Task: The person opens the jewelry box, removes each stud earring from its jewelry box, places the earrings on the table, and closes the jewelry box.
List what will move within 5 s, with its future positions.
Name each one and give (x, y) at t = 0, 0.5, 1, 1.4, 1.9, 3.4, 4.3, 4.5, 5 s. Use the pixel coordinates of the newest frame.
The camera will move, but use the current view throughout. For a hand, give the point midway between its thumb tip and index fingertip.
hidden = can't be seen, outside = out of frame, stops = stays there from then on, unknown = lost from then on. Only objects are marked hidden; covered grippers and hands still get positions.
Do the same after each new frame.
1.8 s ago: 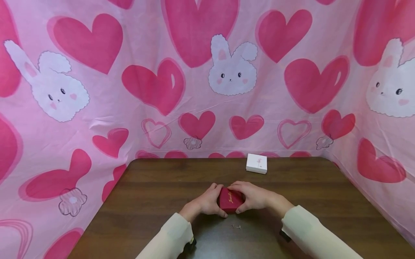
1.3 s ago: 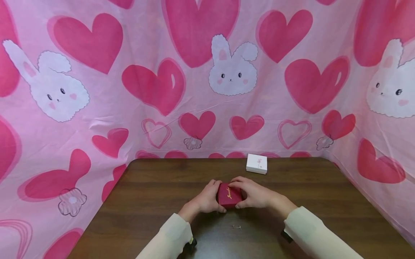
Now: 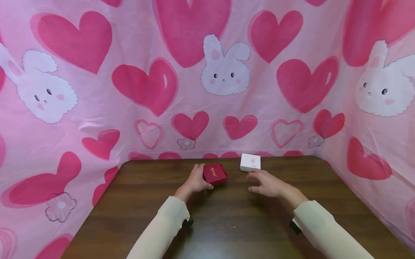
red jewelry box lid with gold lettering: (215, 173) (210, 169) (208, 168) stops
white jewelry box lid: (250, 162) (250, 162) (251, 162) (250, 162) (248, 163) (228, 182) (226, 194) stops
white jewelry box base with black insert: (250, 169) (249, 169) (249, 169) (249, 169) (247, 170) (229, 193) (227, 205) stops
left hand: (209, 177) (206, 174) (203, 173) (202, 174) (208, 178) (223, 185) (219, 198) stops
right hand: (248, 186) (252, 169) (256, 163) (255, 163) (254, 166) (234, 186) (232, 198) (231, 200) (226, 197)

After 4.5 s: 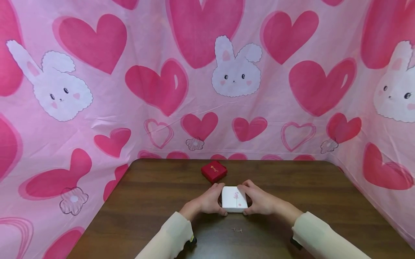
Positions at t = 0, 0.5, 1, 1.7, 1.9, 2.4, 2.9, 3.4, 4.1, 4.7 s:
right hand: (239, 203) (234, 200) (229, 203) stops

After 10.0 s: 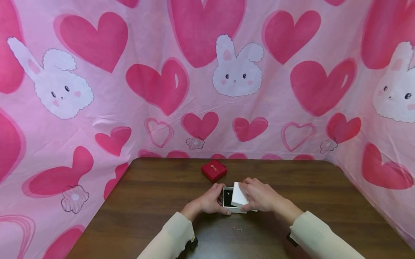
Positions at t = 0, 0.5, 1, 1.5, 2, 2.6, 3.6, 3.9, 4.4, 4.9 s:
white jewelry box lid: (243, 196) (244, 195) (244, 195) (244, 196) (244, 196) (245, 196) (251, 194) (251, 193) stops
right hand: (240, 200) (241, 200) (241, 200) (241, 200) (242, 200) (243, 200) (248, 198) (249, 196) (250, 194) (252, 194)

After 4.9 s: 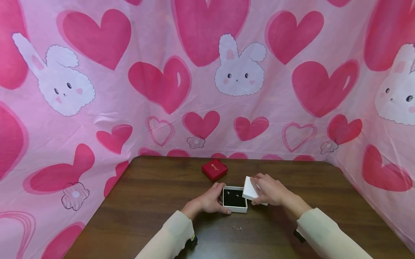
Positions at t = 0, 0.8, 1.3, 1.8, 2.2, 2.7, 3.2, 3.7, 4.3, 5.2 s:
white jewelry box lid: (254, 190) (255, 190) (258, 188) (263, 186) (267, 184) (273, 183) (277, 183) (279, 183) stops
right hand: (252, 193) (253, 193) (255, 191) (261, 188) (265, 186) (271, 187) (276, 187) (280, 189) stops

